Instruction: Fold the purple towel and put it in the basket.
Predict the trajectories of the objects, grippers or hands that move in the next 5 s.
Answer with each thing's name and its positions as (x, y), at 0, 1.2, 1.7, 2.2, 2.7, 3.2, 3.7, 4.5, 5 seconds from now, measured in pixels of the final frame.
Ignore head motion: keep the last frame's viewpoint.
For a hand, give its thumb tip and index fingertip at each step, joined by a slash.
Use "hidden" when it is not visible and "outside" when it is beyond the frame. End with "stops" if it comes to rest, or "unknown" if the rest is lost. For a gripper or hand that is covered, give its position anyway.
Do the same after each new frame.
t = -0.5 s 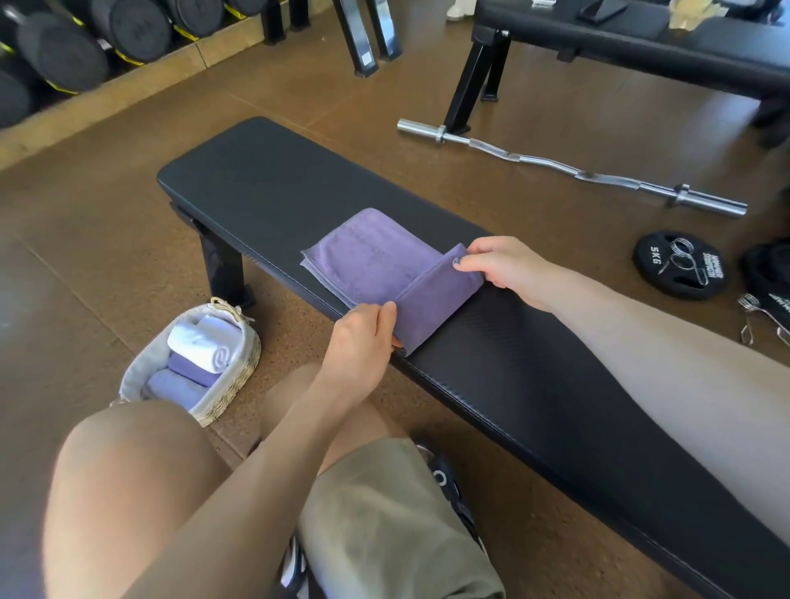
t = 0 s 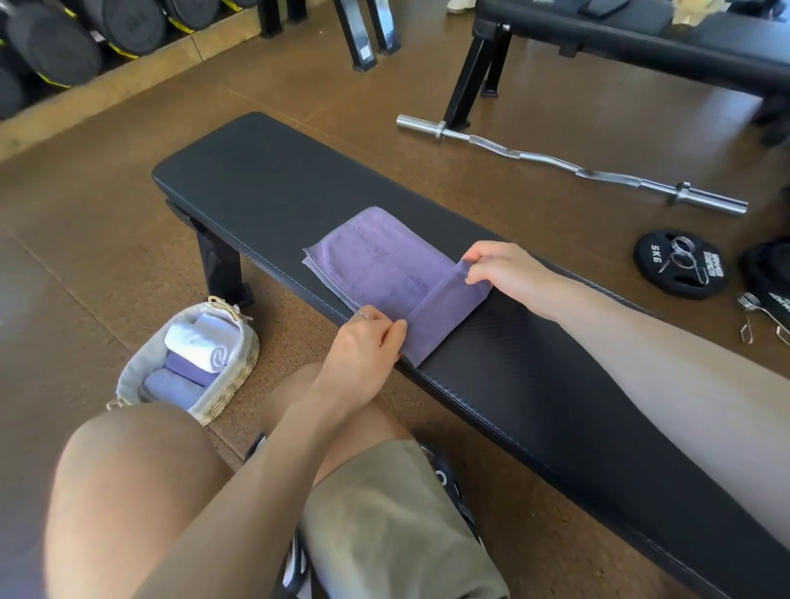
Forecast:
purple towel: (396, 279) (394, 276) (391, 270) (382, 264) (375, 267) (371, 256) (372, 253) (366, 246) (361, 239)
left hand: (395, 325)/(390, 360) (422, 345)/(415, 343) (410, 346)/(404, 346) (374, 296)/(367, 317) (361, 304)/(341, 302) (355, 327)/(377, 311) (374, 322)/(379, 303) (331, 263)/(328, 253) (331, 280)/(347, 266)
right hand: (472, 278)/(461, 276) (488, 290)/(463, 282) (498, 291)/(469, 285) (450, 248)/(468, 255) (441, 250)/(455, 260) (440, 270)/(428, 270) (444, 277)/(421, 265) (391, 220)/(407, 216) (392, 220)/(390, 229)

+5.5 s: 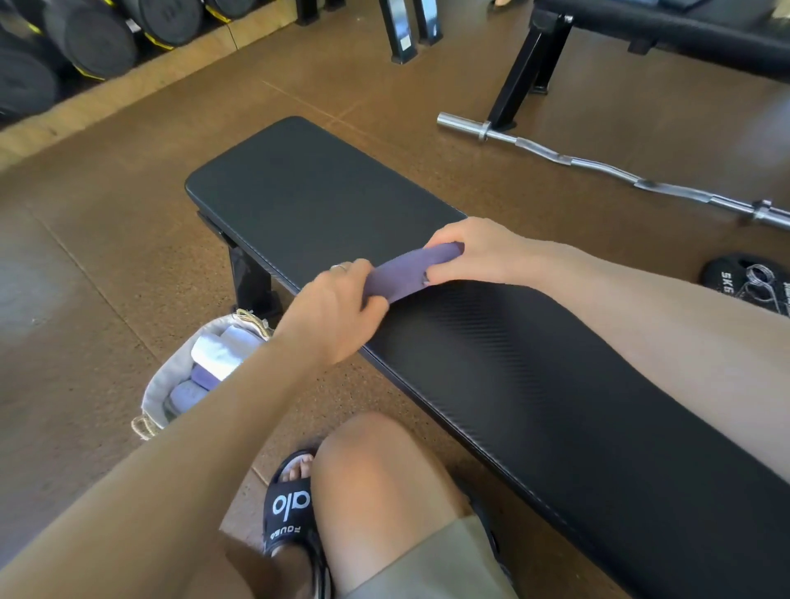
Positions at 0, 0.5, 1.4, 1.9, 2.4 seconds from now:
purple towel: (402, 274) (373, 301) (129, 363) (178, 361) (200, 380)
left hand: (372, 290)/(363, 286) (342, 300)/(348, 304) (107, 325)/(117, 341) (182, 343)/(152, 363) (199, 371)/(168, 378)
right hand: (428, 277)/(424, 267) (396, 291)/(428, 303) (128, 382)/(148, 382) (190, 376)/(200, 367) (223, 407)/(217, 382)

